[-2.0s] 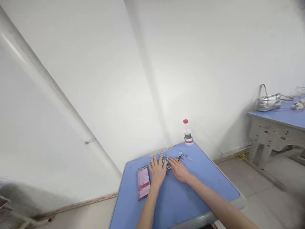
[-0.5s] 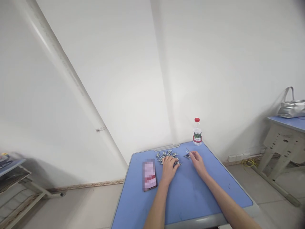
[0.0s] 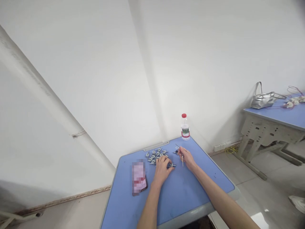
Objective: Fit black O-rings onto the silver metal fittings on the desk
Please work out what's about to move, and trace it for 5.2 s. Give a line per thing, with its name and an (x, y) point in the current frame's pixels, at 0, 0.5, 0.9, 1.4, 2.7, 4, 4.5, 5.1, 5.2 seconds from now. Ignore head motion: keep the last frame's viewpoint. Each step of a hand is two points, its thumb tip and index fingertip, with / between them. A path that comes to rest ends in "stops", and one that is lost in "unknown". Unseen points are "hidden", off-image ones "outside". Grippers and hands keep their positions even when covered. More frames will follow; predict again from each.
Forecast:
thin metal pick tool: (183, 160) (179, 156) (175, 159) stops
right hand: (180, 146)/(179, 153) (179, 148)/(178, 146) (174, 154)/(173, 150) (175, 154)/(172, 150) (171, 155)/(167, 153) (174, 155)/(171, 151) (174, 155)/(170, 150) stops

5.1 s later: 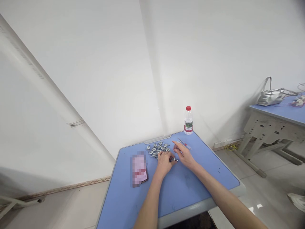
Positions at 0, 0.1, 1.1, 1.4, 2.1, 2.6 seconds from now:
right hand: (176, 149)/(172, 142) (177, 149)/(172, 141) (176, 158)/(174, 159) (176, 157)/(175, 159) (183, 151)/(182, 153) (183, 151)/(181, 152)

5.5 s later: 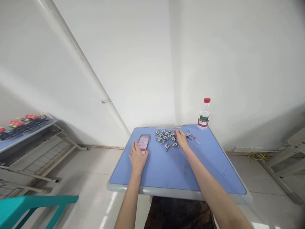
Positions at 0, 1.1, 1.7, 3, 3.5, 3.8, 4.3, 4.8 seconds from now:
silver metal fitting with dark body: (167, 147) (167, 147) (175, 144) (172, 147) (175, 148) stops
thin metal pick tool: hidden hidden (181, 135) (177, 138) (179, 139) (176, 141) stops
left hand: (145, 150)/(136, 141) (165, 152)/(172, 146) (173, 146)/(178, 141) (173, 149)/(177, 143) (174, 151)/(179, 145) (175, 151)/(178, 148) stops
right hand: (177, 130)/(174, 132) (185, 125)/(180, 128) (184, 127)/(181, 132) (180, 127)/(177, 129) (178, 134)/(179, 132) (177, 139)/(174, 136) (177, 140)/(173, 137) (175, 140)/(172, 137)

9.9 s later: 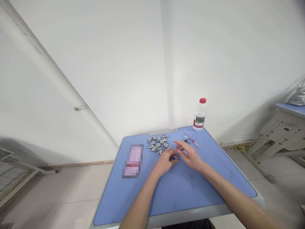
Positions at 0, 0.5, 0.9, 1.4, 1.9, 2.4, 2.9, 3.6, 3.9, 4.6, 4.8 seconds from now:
thin metal pick tool: (177, 151) (184, 143) hidden hidden hidden hidden hidden hidden hidden hidden hidden
right hand: (180, 151)/(174, 142) (186, 145)/(181, 142) (177, 159)/(177, 159) (180, 158)/(178, 160) (180, 159)/(178, 161) (180, 158)/(179, 161) (181, 158)/(179, 161) (185, 152)/(183, 154) (188, 151)/(186, 152) (188, 147)/(187, 148) (188, 148)/(187, 148)

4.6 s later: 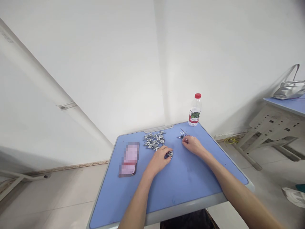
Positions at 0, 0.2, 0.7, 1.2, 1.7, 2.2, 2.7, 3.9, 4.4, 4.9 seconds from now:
black O-ring: hidden hidden hidden hidden hidden (174, 150) (175, 144) (171, 149) stops
left hand: (169, 157)/(175, 152) (169, 157)/(175, 152) (170, 158)/(175, 152) (167, 159)/(171, 154) (162, 157)/(166, 153) (169, 155)/(174, 153) (165, 147)/(168, 143) (169, 151)/(172, 150) (172, 149)/(172, 146) (173, 149)/(172, 147)
right hand: (184, 142)/(183, 144) (184, 143)/(183, 143) (183, 145)/(182, 146) (182, 146)/(182, 147) (181, 143)/(180, 144) (173, 152)/(175, 154) (176, 143)/(176, 146) (171, 150)/(171, 152) (173, 149)/(169, 149) (173, 148)/(171, 148)

